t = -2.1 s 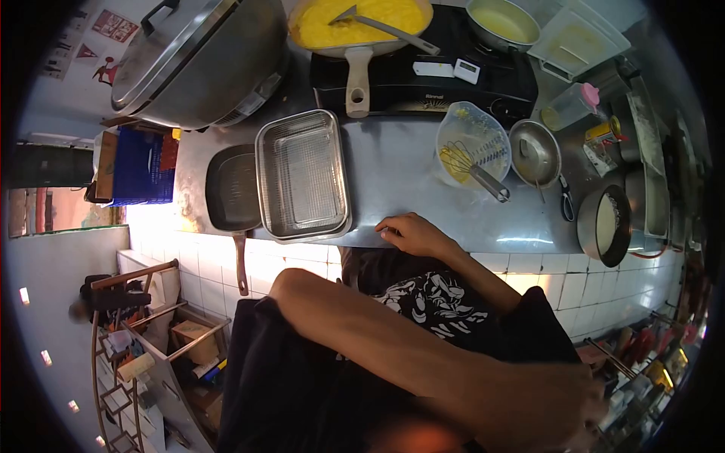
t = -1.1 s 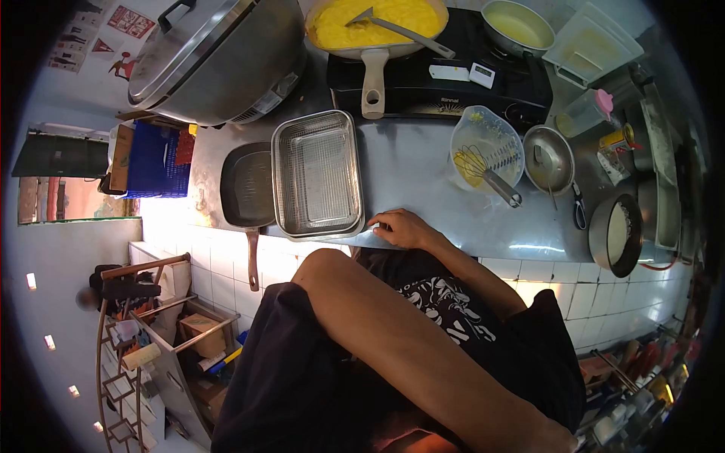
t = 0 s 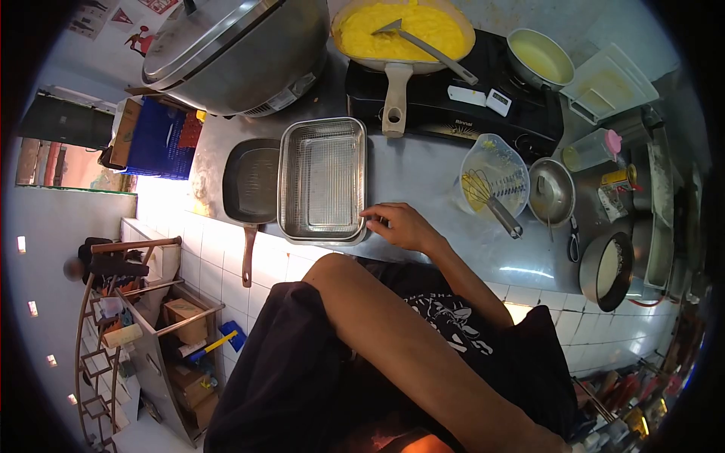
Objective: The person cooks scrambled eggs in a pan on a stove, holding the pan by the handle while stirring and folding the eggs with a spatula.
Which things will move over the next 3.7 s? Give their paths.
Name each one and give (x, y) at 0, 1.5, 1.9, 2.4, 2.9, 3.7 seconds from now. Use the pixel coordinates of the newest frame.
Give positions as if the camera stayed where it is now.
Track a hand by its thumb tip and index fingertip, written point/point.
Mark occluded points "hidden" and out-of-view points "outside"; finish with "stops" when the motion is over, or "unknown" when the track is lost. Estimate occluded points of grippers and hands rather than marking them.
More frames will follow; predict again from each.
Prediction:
grey slotted spatula: (427, 46) (472, 42) (435, 27) (478, 20) (433, 16) (439, 10)
left hand: outside (389, 85)/(410, 90) (397, 87)/(414, 85) stops
right hand: (373, 224)/(367, 215) (509, 48)/(496, 40) (461, 43)/(452, 30) (520, 26)/(505, 13) (457, 26)/(445, 16) (448, 8)/(451, 12)

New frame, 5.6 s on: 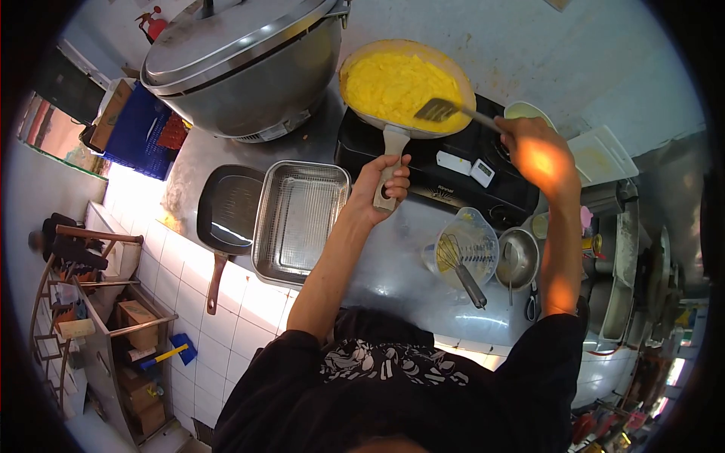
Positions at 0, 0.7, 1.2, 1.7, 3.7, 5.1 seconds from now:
grey slotted spatula: (469, 112) (450, 120) (414, 79) (451, 80) (444, 114) (440, 114)
right hand: (510, 138)/(502, 122) (493, 141)/(490, 135) (437, 99)/(437, 94) (484, 100)/(480, 92) (486, 109)/(476, 114) (479, 111)/(469, 116)

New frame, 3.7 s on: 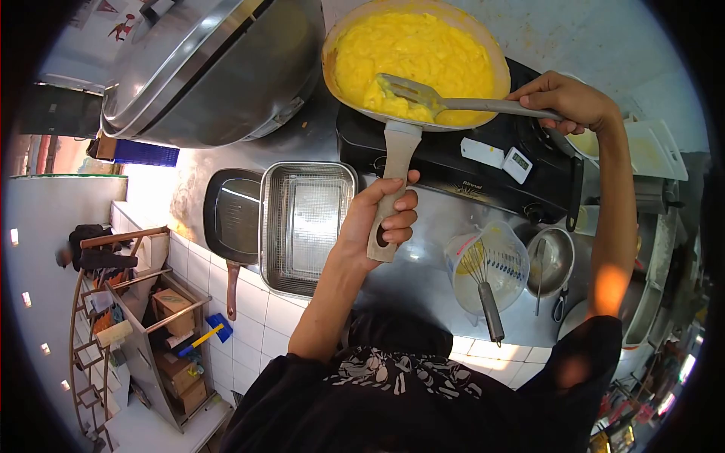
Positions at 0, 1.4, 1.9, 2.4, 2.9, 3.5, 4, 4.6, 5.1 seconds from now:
grey slotted spatula: (467, 104) (461, 104) (461, 108) (459, 102) (467, 80) (528, 104) (466, 60) (443, 129) (459, 84)
beige frying pan with scrambled eggs: (415, 65) (413, 61) (414, 62) (414, 62) (415, 63) (411, 64) (410, 68) (405, 77) (396, 82)
right hand: (527, 101)/(512, 104) (517, 103)/(502, 106) (518, 106)/(504, 112) (517, 102)/(502, 104) (526, 96)/(511, 91) (591, 151)/(583, 121) (501, 98)/(496, 78) (476, 171)/(478, 161) (505, 117)/(509, 114)

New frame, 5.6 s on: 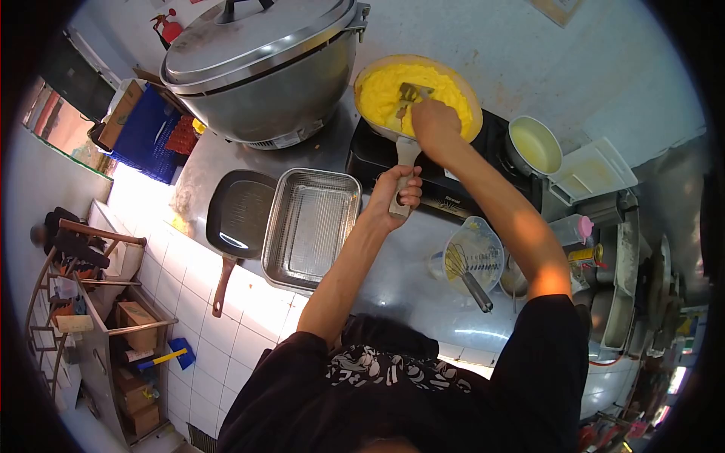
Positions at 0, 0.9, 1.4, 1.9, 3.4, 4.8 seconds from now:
grey slotted spatula: (419, 93) (387, 101) (423, 82) (465, 79) (416, 77) (432, 91)
right hand: (418, 119)/(422, 119) (389, 84)/(387, 79) (437, 78)/(440, 69) (484, 78)/(484, 79) (455, 82)/(449, 74) (464, 89)/(466, 86)

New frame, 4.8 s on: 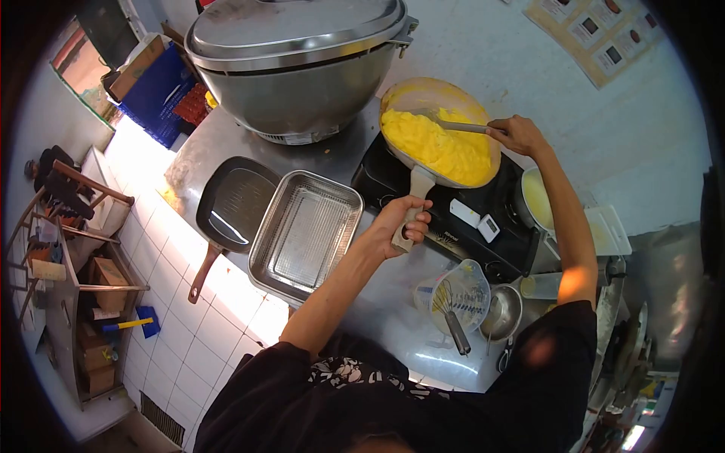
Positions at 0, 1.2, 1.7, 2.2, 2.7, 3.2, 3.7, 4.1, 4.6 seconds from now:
grey slotted spatula: (459, 126) (511, 175) (486, 134) (465, 137) (435, 139) (415, 144) (444, 110) (511, 135) (481, 140)
beige frying pan with scrambled eggs: (438, 133) (448, 135) (448, 136) (451, 136) (454, 135) (452, 136) (448, 140) (450, 139) (445, 136)
right hand: (491, 132)/(493, 129) (552, 194)/(545, 179) (514, 162)/(509, 147) (480, 163)/(481, 160) (447, 166)/(447, 163) (439, 152)/(438, 150) (458, 118)/(460, 106) (525, 128)/(524, 124) (494, 159)/(497, 157)

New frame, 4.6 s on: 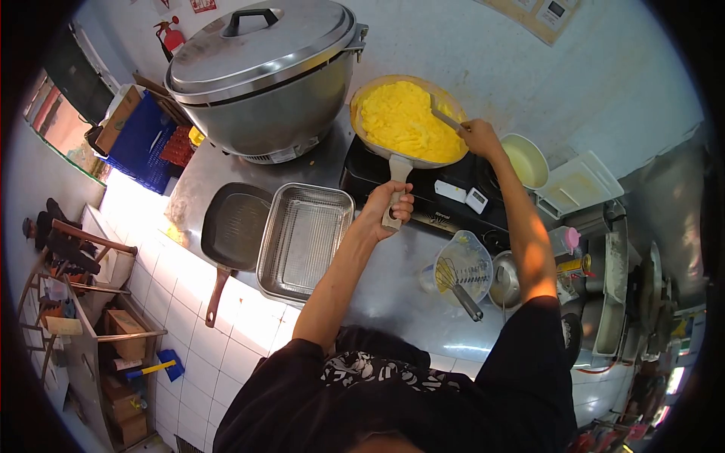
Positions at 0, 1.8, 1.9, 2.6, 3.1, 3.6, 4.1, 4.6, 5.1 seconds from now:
grey slotted spatula: (447, 119) (464, 109) (472, 128) (472, 111) (454, 106) (475, 127) (455, 109) (480, 121) (449, 110)
right hand: (463, 133)/(466, 131) (502, 125)/(494, 112) (514, 136)/(505, 125) (503, 121)/(497, 111) (480, 107)/(479, 108) (513, 129)/(501, 121) (480, 121)/(474, 116) (515, 120)/(506, 115) (479, 120)/(467, 113)

